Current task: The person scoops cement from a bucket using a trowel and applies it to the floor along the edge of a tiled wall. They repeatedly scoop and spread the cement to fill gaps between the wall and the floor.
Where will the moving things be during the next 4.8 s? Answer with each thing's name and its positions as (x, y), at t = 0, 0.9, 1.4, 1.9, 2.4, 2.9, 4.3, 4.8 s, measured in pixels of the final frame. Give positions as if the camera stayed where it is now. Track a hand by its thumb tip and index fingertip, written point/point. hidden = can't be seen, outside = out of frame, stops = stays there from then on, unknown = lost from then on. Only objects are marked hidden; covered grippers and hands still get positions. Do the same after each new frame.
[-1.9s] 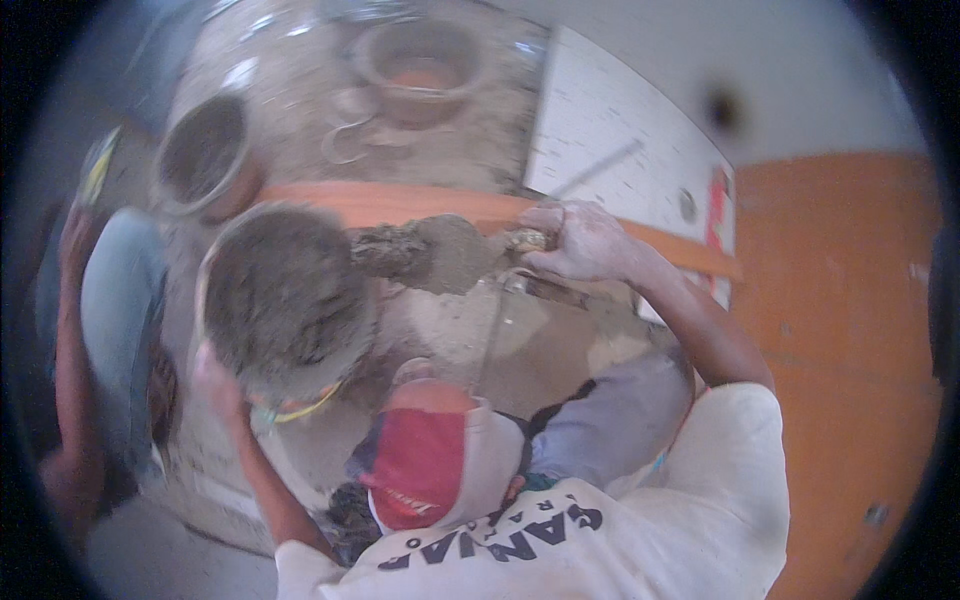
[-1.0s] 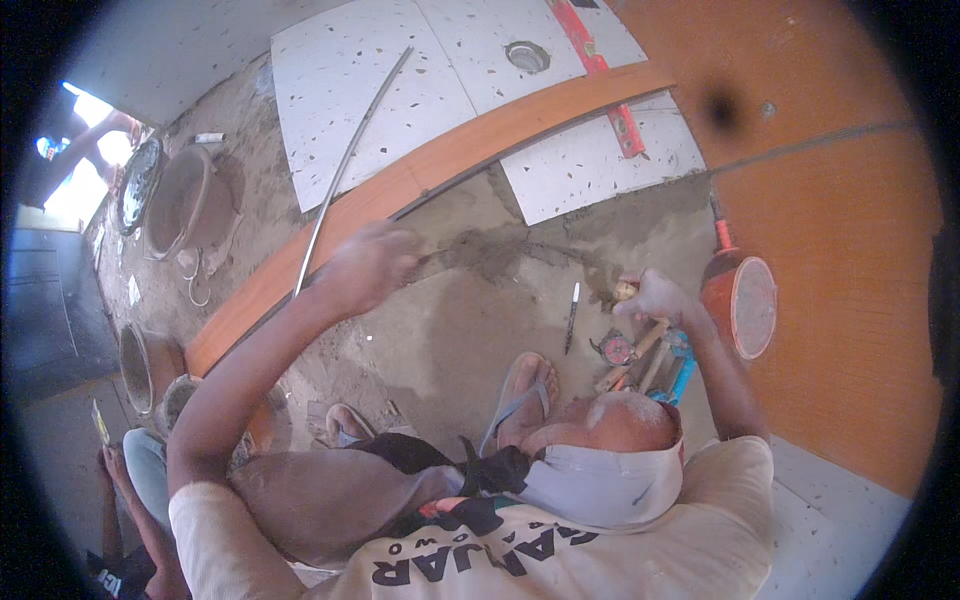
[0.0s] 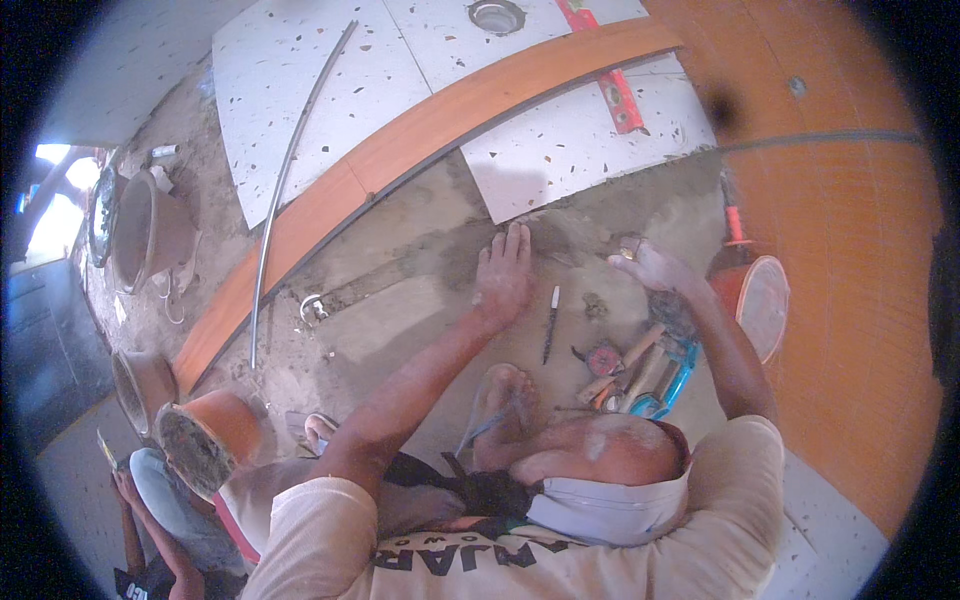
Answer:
pointed trowel with wooden handle: (578, 244) (589, 252) (528, 258) (527, 250) (522, 275) (524, 257) (527, 259) (539, 259)
left hand: (527, 273)/(521, 227) (516, 266)/(510, 231) (492, 260)/(454, 227) (476, 244)/(449, 226) (447, 243)/(443, 228) (459, 247)/(458, 230) (484, 261)/(500, 259) (497, 326)/(492, 315)
right hand: (614, 260)/(620, 249) (641, 290)/(648, 282) (574, 298)/(588, 272) (573, 294)/(591, 266) (574, 308)/(585, 285) (569, 286)/(579, 262) (577, 294)/(584, 278) (581, 300)/(591, 280)

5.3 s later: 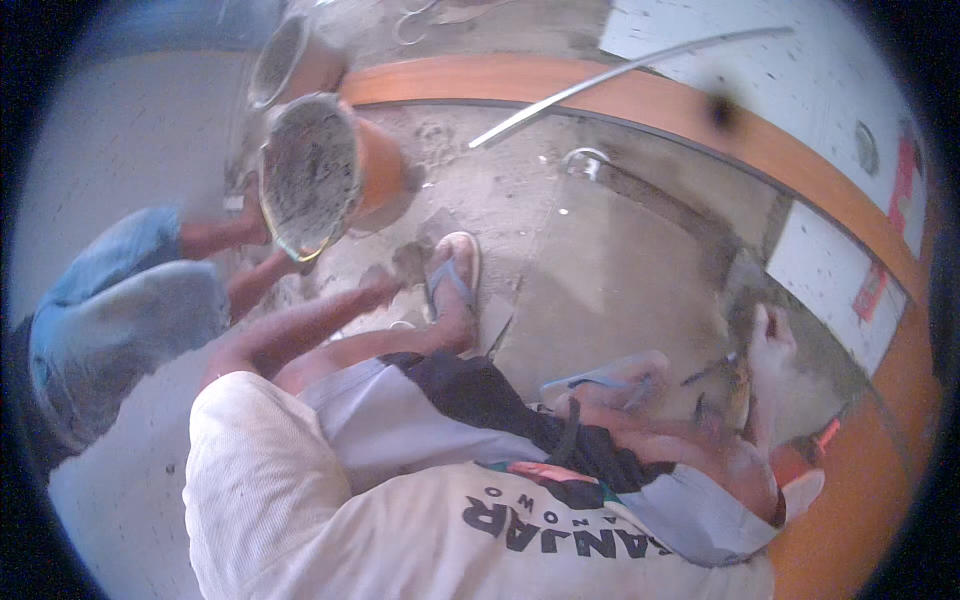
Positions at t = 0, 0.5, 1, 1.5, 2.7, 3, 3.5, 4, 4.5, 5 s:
pointed trowel with wooden handle: (741, 307) (741, 307) (741, 307) (741, 307) (697, 300) (688, 287) (686, 280) (643, 239) (645, 243) (645, 250)
flat putty scraper: (408, 265) (421, 251) (401, 249) (743, 300) (736, 325) (719, 291) (739, 275) (736, 304) (740, 306) (763, 289)
left hand: (404, 285)/(391, 299) (410, 308)/(414, 307) (409, 270)/(406, 267) (702, 319)/(701, 301) (689, 302)/(692, 313) (676, 277)/(686, 302) (643, 274)/(647, 300) (597, 238)/(595, 259) stops
right hand: (761, 309)/(762, 308) (723, 313)/(725, 314) (683, 313)/(687, 306) (685, 315)/(689, 302) (704, 353)/(712, 340) (682, 316)/(698, 303) (712, 295)/(716, 293) (714, 327)/(709, 326) (721, 318)/(715, 317) (746, 298)/(730, 295)

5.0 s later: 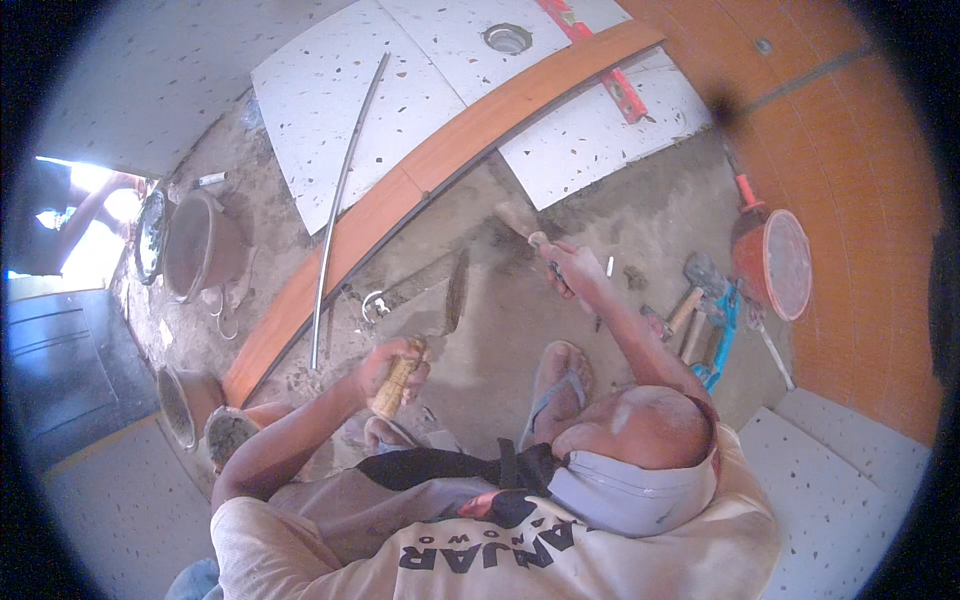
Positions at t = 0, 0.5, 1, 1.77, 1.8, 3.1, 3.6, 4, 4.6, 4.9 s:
pointed trowel with wooden handle: (441, 316) (439, 321) (445, 322) (447, 313) (449, 316) (453, 262) (457, 300) (456, 308) stops
flat putty scraper: (531, 232) (516, 259) (544, 252) (542, 253) (543, 253) (552, 269) (549, 256) (518, 291) (528, 290) (539, 261)
left hand: (411, 349)/(422, 360) (411, 353)/(423, 362) (416, 354)/(427, 362) (420, 348)/(431, 358) (420, 350)/(431, 360) (441, 329)/(428, 303) (436, 349)/(433, 324) (437, 361)/(429, 343) (432, 353)/(432, 329) (432, 353)/(434, 331)
right hand: (545, 246)/(540, 258) (529, 265)/(540, 281) (560, 272)/(570, 268) (556, 269)/(563, 274) (556, 269)/(563, 275) (590, 291)/(596, 266) (590, 260)/(578, 244) (561, 291)/(544, 278) (563, 299)/(550, 275) (583, 263)/(570, 245)

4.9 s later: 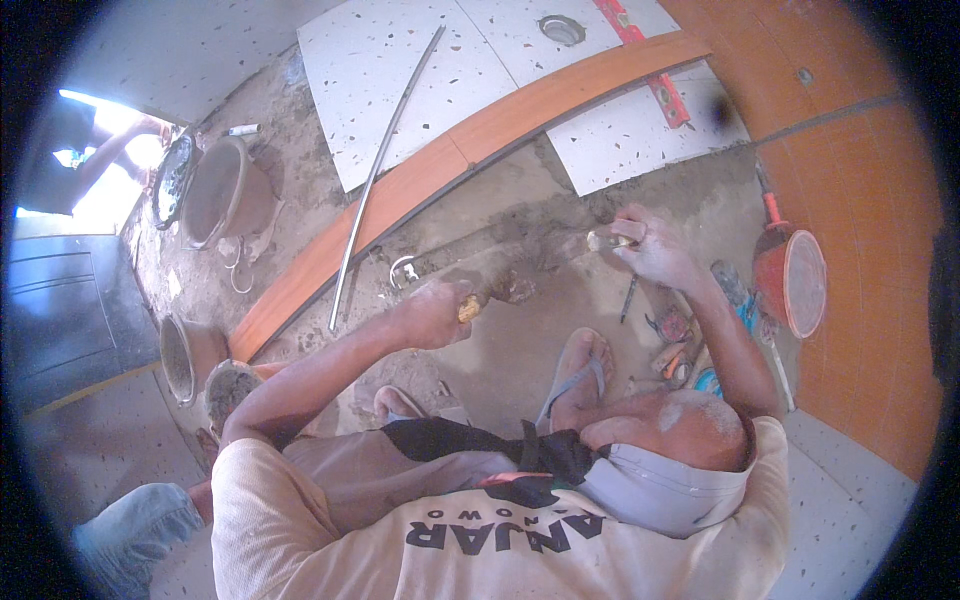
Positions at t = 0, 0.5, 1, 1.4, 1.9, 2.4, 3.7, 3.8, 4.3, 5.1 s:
pointed trowel with wooden handle: (502, 277) (519, 293) (508, 290) (501, 251) (490, 233) (470, 230) (466, 232) (469, 231) stops
flat putty scraper: (579, 244) (555, 255) (549, 269) (564, 269) (537, 278) (557, 259) (576, 255) (583, 255) (608, 240) (603, 229)
left hand: (462, 322)/(466, 301) (460, 327)/(467, 313) (450, 318)/(458, 305) (468, 306)/(456, 289) (479, 296)/(461, 288) (467, 283)/(446, 273) (453, 283)/(437, 265) (453, 280)/(439, 258) (519, 257)/(533, 222) (549, 255)/(561, 218)
right hand: (621, 253)/(611, 233) (579, 255)/(565, 250) (577, 269)/(561, 260) (599, 283)/(599, 264) (562, 300)/(562, 276) (575, 286)/(574, 265) (593, 281)/(594, 291) (600, 280)/(601, 291) (623, 266)/(626, 268) (614, 252)/(622, 251)

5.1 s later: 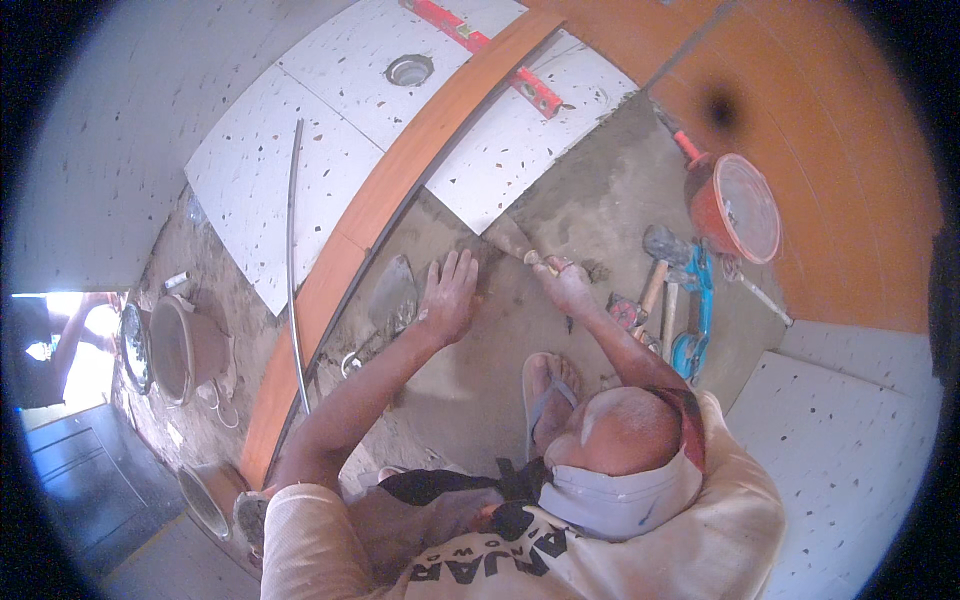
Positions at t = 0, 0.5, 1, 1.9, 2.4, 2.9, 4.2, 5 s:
orange cement bucket with yellow handle: (252, 514) (252, 514) (252, 514) (252, 514) (252, 514) (299, 517) (297, 521) (284, 526)
flat putty scraper: (521, 249) (544, 230) (534, 245) (564, 238) (445, 244) (256, 495) (277, 505) (324, 508)
left hand: (476, 299)/(472, 260) (480, 303)/(473, 264) (479, 296)/(470, 256) (404, 278)/(383, 248) (236, 404)/(216, 393) (295, 571)/(295, 575) (297, 565)/(303, 561) (287, 561)/(291, 558)
right hand: (538, 267)/(548, 261) (563, 245)/(567, 256) (555, 256)/(562, 256) (576, 260)/(579, 258) (478, 262)/(478, 252) (250, 486)/(245, 468) (266, 504)/(262, 487) (319, 509)/(331, 492)

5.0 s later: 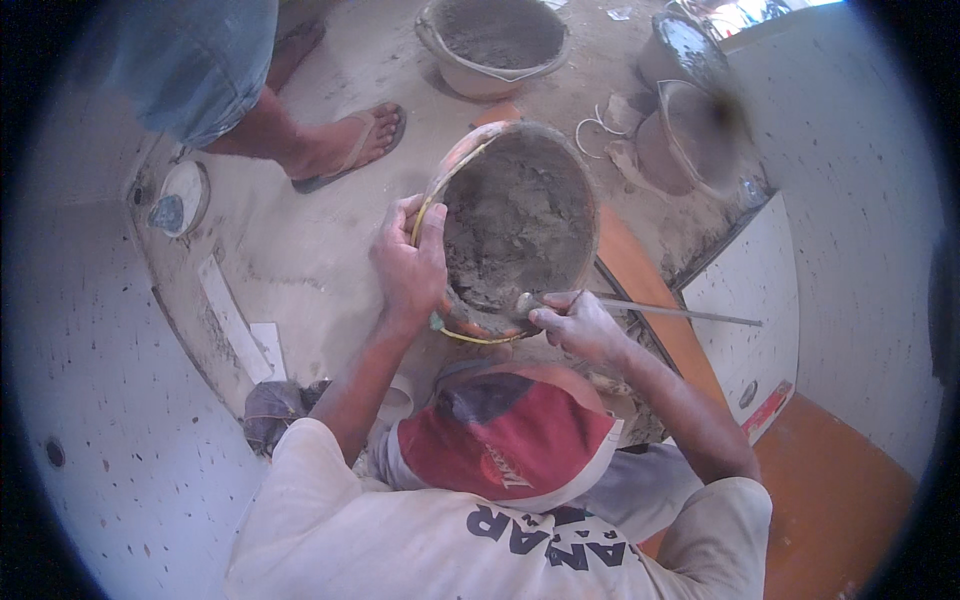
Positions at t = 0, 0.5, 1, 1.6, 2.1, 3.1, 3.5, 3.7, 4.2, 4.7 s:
orange cement bucket with yellow handle: (507, 231) (526, 234) (528, 241) (455, 208) (553, 230) hidden hidden hidden hidden hidden
flat putty scraper: (519, 301) (524, 303) (508, 304) (651, 333) (689, 480) (648, 525) (655, 501) (658, 499) (650, 491) (649, 487)
left hand: (435, 205)/(425, 200) (455, 217)/(447, 208) (459, 232)/(450, 221) (398, 201)/(386, 197) (565, 217)/(563, 181) (696, 326)/(705, 297) (692, 336)/(709, 309) (690, 336)/(706, 311) (690, 346)/(708, 318) (685, 349)/(704, 324)
right hand: (538, 313)/(546, 326) (551, 320)/(547, 337) (530, 326)/(518, 334) (672, 368)/(656, 355) (674, 499)/(673, 487) (637, 526)/(635, 523) (651, 502)/(646, 493) (655, 501)/(647, 494) (643, 493)/(633, 486) (643, 492)/(636, 489)

